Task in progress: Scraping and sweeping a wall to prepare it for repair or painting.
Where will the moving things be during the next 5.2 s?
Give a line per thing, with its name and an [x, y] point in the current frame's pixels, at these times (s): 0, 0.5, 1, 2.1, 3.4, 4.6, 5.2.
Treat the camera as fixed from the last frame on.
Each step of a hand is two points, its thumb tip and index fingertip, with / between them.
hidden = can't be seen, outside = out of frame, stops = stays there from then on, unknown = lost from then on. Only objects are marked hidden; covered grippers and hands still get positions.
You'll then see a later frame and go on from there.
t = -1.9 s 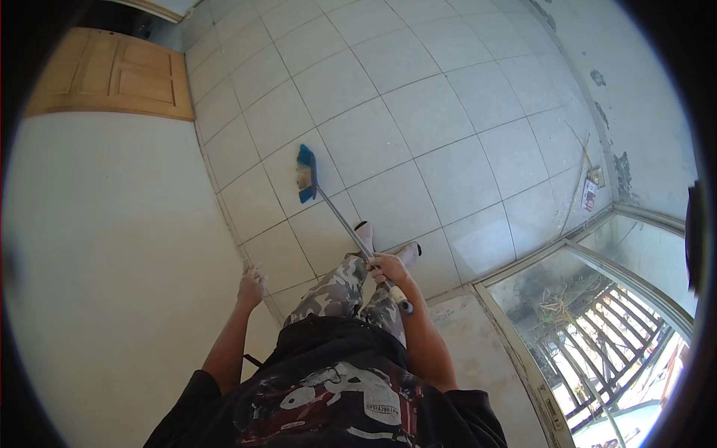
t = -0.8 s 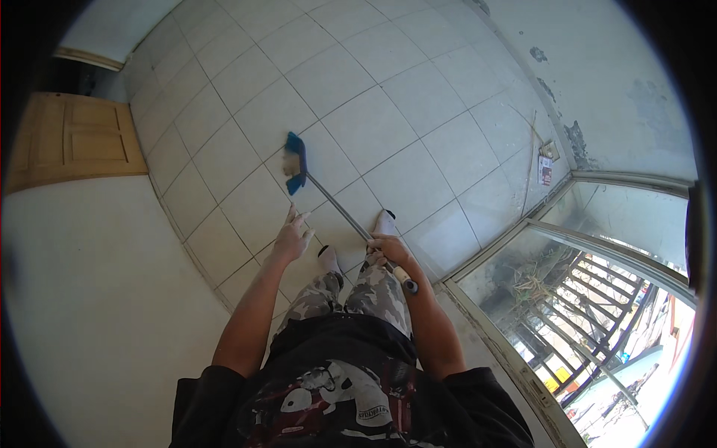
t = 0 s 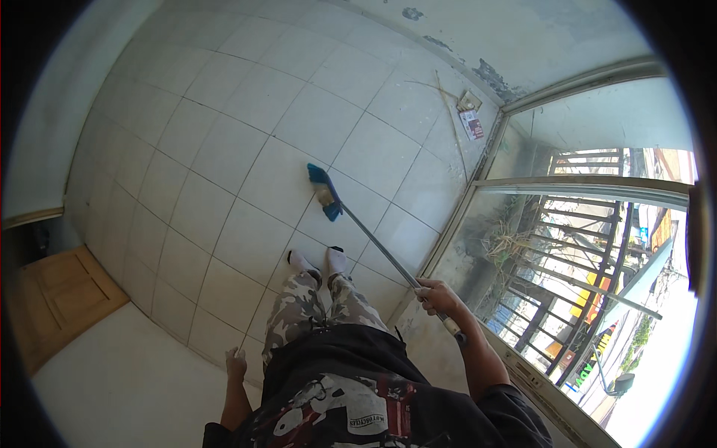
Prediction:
blue broom with grey handle: [373, 239] [428, 193] [392, 141] [478, 144] [435, 214] [451, 141] [359, 53]
beige breaker box cover: [468, 102] [468, 102] [468, 102] [468, 102] [475, 107] [310, 33] [269, 70]
left hand: [241, 350]/[236, 346] [214, 254]/[210, 248] [256, 180]/[249, 174] [381, 87]/[373, 80] [470, 104]/[467, 102] [307, 36]/[301, 37] [253, 79]/[252, 83]
right hand: [420, 288]/[413, 280] [438, 257]/[436, 256] [421, 212]/[417, 213] [498, 212]/[497, 208] [475, 248]/[476, 250] [465, 234]/[467, 229] [415, 99]/[415, 99]

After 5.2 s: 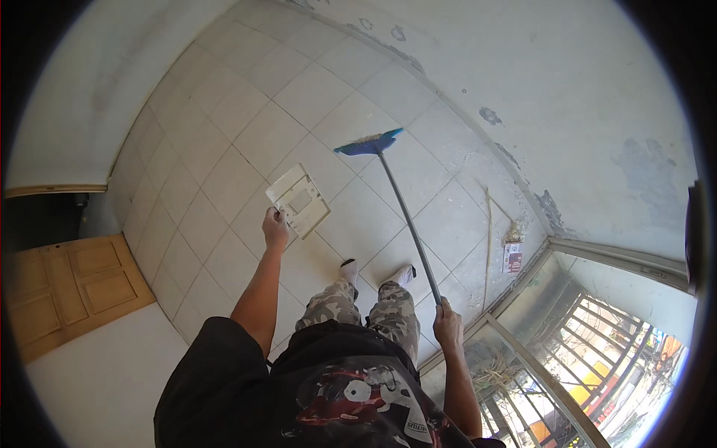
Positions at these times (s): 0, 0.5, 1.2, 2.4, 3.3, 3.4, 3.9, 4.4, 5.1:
blue broom with grey handle: [403, 209] [418, 198] [414, 163] [411, 104] [521, 229] [518, 226] [533, 253] [535, 288] [537, 300]
beige breaker box cover: [298, 202] [265, 263] [283, 215] [294, 158] [327, 164] [335, 176] [351, 177] [350, 185] [396, 171]
left hand: [280, 211]/[279, 214] [241, 279]/[242, 284] [252, 235]/[254, 238] [255, 188]/[255, 194] [268, 178]/[269, 182] [270, 178]/[269, 182] [271, 178]/[269, 178] [274, 181]/[272, 181] [301, 154]/[297, 153]
right hand: [438, 305]/[441, 296] [464, 261]/[463, 253] [456, 251]/[455, 237] [443, 154]/[442, 150] [527, 312]/[527, 305] [522, 304]/[521, 297] [526, 310]/[524, 307] [518, 351]/[517, 347] [511, 360]/[510, 355]

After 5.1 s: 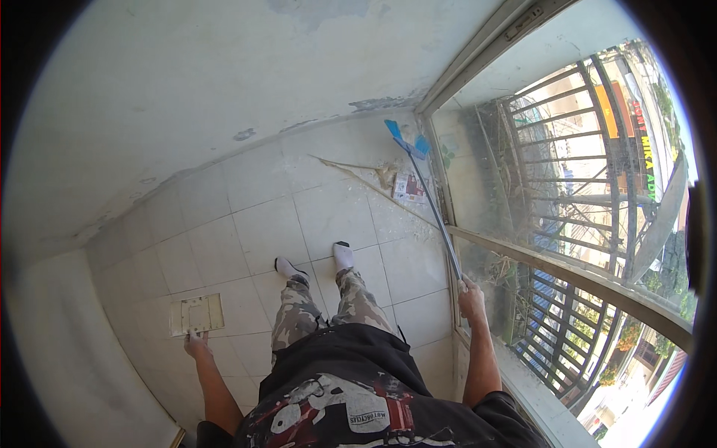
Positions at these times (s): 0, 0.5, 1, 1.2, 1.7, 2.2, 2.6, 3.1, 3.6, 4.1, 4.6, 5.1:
blue broom with grey handle: [431, 203] [454, 238] [451, 242] [446, 286] [437, 283] [417, 183] [423, 203] [439, 213] [436, 208] [284, 217] [187, 224] [308, 176]
beige breaker box cover: [196, 315] [188, 305] [187, 294] [189, 289] [193, 294] [195, 336] [195, 321] [186, 309] [191, 326] [213, 333] [213, 346] [200, 317]
left hand: [189, 327]/[190, 326] [180, 320]/[183, 319] [179, 307]/[181, 306] [181, 305]/[182, 303] [187, 310]/[188, 308] [187, 349]/[188, 347] [186, 334]/[188, 332] [180, 329]/[180, 325] [189, 345]/[192, 344] [211, 347]/[214, 348] [212, 358]/[214, 359] [196, 331]/[200, 331]
right hand: [462, 277]/[463, 269] [472, 299]/[466, 304] [459, 299]/[453, 299] [449, 337]/[444, 333] [431, 342]/[428, 341] [433, 247]/[427, 253] [449, 276]/[447, 271] [464, 279]/[463, 272] [467, 280]/[466, 272] [365, 262]/[363, 250] [227, 227]/[229, 225] [350, 223]/[356, 217]

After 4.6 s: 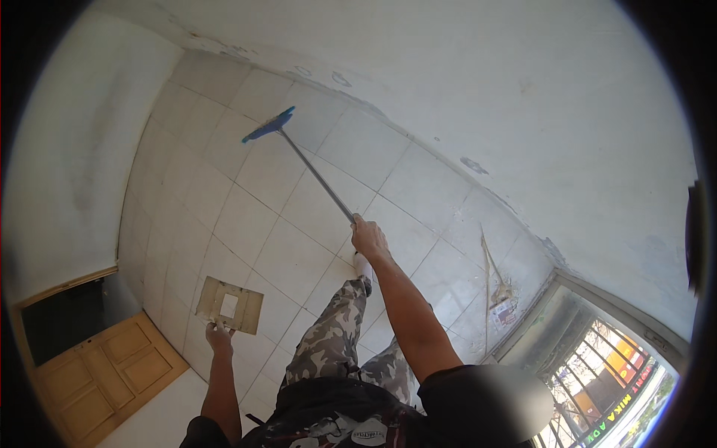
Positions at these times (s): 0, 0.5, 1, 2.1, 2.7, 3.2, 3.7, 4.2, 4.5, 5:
blue broom with grey handle: [314, 171] [474, 265] [399, 216] [504, 336] [502, 342] [499, 365] [448, 303] [472, 368] [370, 266] [466, 361]
beige breaker box cover: [230, 306] [237, 268] [242, 247] [220, 298] [228, 300] [238, 298] [211, 316] [228, 332] [227, 335] [233, 340]
left hand: [220, 319]/[221, 319] [222, 279]/[226, 280] [225, 257]/[228, 256] [208, 310]/[209, 306] [214, 314]/[214, 309] [224, 311]/[224, 306] [202, 330]/[204, 326] [219, 344]/[222, 343] [218, 348]/[222, 347] [226, 350]/[228, 349]
right hand: [359, 228]/[360, 223] [469, 348]/[473, 341] [430, 313]/[434, 300] [483, 412]/[488, 403] [494, 401]/[497, 393] [472, 437]/[479, 428] [453, 367]/[458, 356] [467, 445]/[474, 433] [404, 345]/[408, 331] [480, 428]/[486, 418]

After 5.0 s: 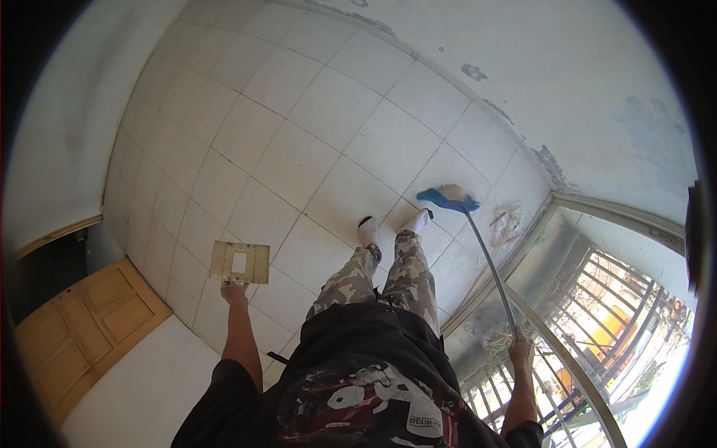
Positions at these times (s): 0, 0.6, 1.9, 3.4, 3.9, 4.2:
blue broom with grey handle: [491, 263] [362, 186] [409, 365] [476, 325] [441, 344] [474, 323]
beige breaker box cover: [240, 262] [248, 284] [270, 244] [276, 304] [263, 316] [259, 314]
left hand: [232, 274]/[234, 274] [237, 302]/[237, 301] [254, 253]/[252, 250] [262, 318]/[260, 313] [253, 330]/[248, 325] [246, 325]/[244, 322]
right hand: [515, 336]/[518, 325] [407, 234]/[405, 223] [377, 407]/[382, 402] [447, 362]/[451, 356] [412, 388]/[420, 381] [439, 365]/[446, 358]

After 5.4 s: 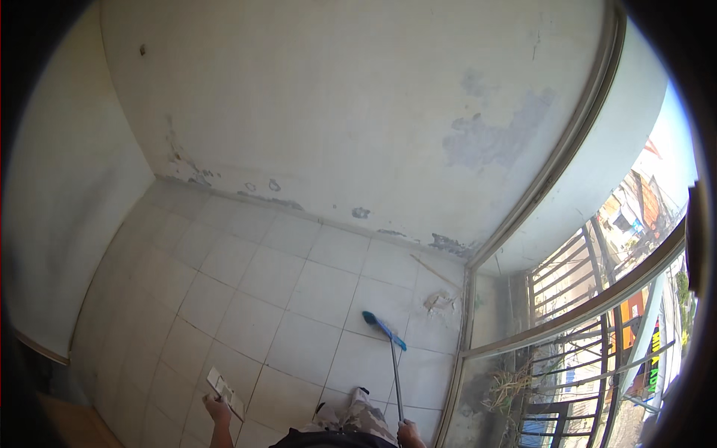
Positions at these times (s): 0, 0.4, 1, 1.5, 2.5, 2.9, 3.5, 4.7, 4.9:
blue broom with grey handle: [397, 375] [408, 313] [377, 257] [383, 256] [378, 248] [386, 225] stops
beige breaker box cover: [225, 393] [230, 358] [227, 210] [233, 204] [243, 201] [253, 193] [263, 147] outside outside
left hand: [227, 395]/[222, 395] [225, 358]/[217, 358] [213, 227]/[216, 227] [220, 218]/[223, 217] [241, 208]/[258, 205] [248, 201]/[259, 203] [237, 165]/[248, 170] outside outside
right hand: [400, 429]/[401, 426] [417, 333]/[410, 327] [400, 231]/[400, 230] [409, 226]/[411, 231] [388, 225]/[399, 223] [337, 173]/[341, 163] [292, 154]/[297, 141] outside outside

